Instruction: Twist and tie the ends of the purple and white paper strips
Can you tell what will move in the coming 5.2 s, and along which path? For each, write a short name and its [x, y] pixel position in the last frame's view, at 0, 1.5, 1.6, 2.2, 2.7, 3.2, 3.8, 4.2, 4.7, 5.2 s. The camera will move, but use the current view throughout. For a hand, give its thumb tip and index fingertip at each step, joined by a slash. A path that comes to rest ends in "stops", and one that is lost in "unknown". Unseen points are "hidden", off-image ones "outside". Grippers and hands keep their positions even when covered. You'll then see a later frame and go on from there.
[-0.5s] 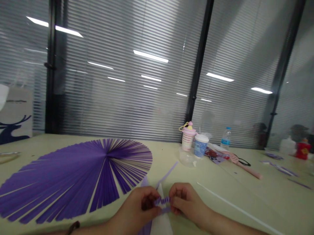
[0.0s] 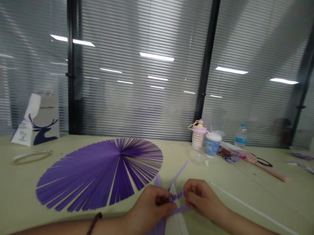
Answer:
light purple paper strip: [180, 210] [180, 210] [180, 210] [180, 210] [178, 206] [172, 207] [184, 211] [186, 208] [170, 170] [167, 183]
small folded purple paper piece: [177, 196] hidden [220, 143] [198, 159] stops
left hand: [177, 205]/[175, 215] [166, 192]/[170, 188] [166, 193]/[170, 189] [167, 194]/[171, 186] [166, 185]/[168, 180] [168, 187]/[170, 183] [169, 189]/[173, 187] [168, 176]/[169, 171] [160, 149]/[163, 160] [162, 165]/[159, 167]

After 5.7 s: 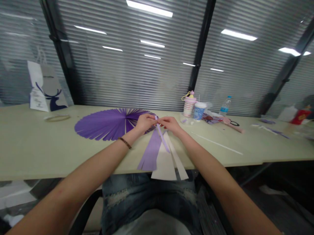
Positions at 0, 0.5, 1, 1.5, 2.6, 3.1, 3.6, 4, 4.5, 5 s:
light purple paper strip: [160, 133] [159, 134] [164, 131] [166, 134] [159, 126] [158, 126] [158, 126] [158, 125] [160, 125] [162, 124]
left hand: [160, 121]/[156, 120] [162, 125]/[159, 122] [159, 120]/[159, 123] [160, 123]/[159, 125] [158, 124]/[158, 125] [158, 125]/[157, 128] [158, 125]/[157, 127] [157, 125]/[157, 125] [160, 123]/[159, 125] [160, 124]/[160, 123]

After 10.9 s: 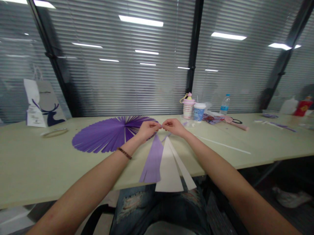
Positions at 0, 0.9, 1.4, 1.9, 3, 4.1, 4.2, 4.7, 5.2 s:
light purple paper strip: [162, 127] [161, 127] [161, 127] [162, 127] [162, 127] [159, 130] [159, 131] [160, 136] [160, 131]
left hand: [162, 126]/[162, 127] [162, 125]/[161, 127] [162, 126]/[161, 126] [163, 126]/[162, 126] [161, 126]/[162, 126] [160, 127]/[160, 130] [161, 129]/[160, 132] [159, 132]/[160, 134] [160, 133]/[160, 134]
right hand: [162, 127]/[162, 128] [163, 127]/[162, 127] [162, 127]/[162, 127] [162, 127]/[162, 127] [163, 126]/[162, 127] [159, 129]/[160, 130] [158, 130]/[160, 131] [159, 133]/[161, 136] [161, 134]/[161, 135]

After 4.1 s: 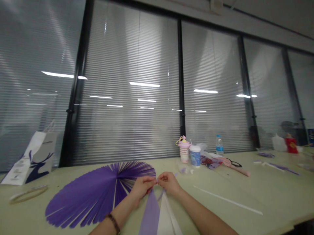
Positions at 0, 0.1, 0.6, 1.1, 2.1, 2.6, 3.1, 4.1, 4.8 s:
light purple paper strip: [156, 183] [157, 183] [157, 192] [158, 185] [158, 187] stops
left hand: [158, 180]/[158, 183] [159, 182]/[158, 185] [157, 186]/[158, 188] stops
right hand: [157, 181]/[158, 182] [156, 183]/[158, 184] [157, 187]/[159, 190] stops

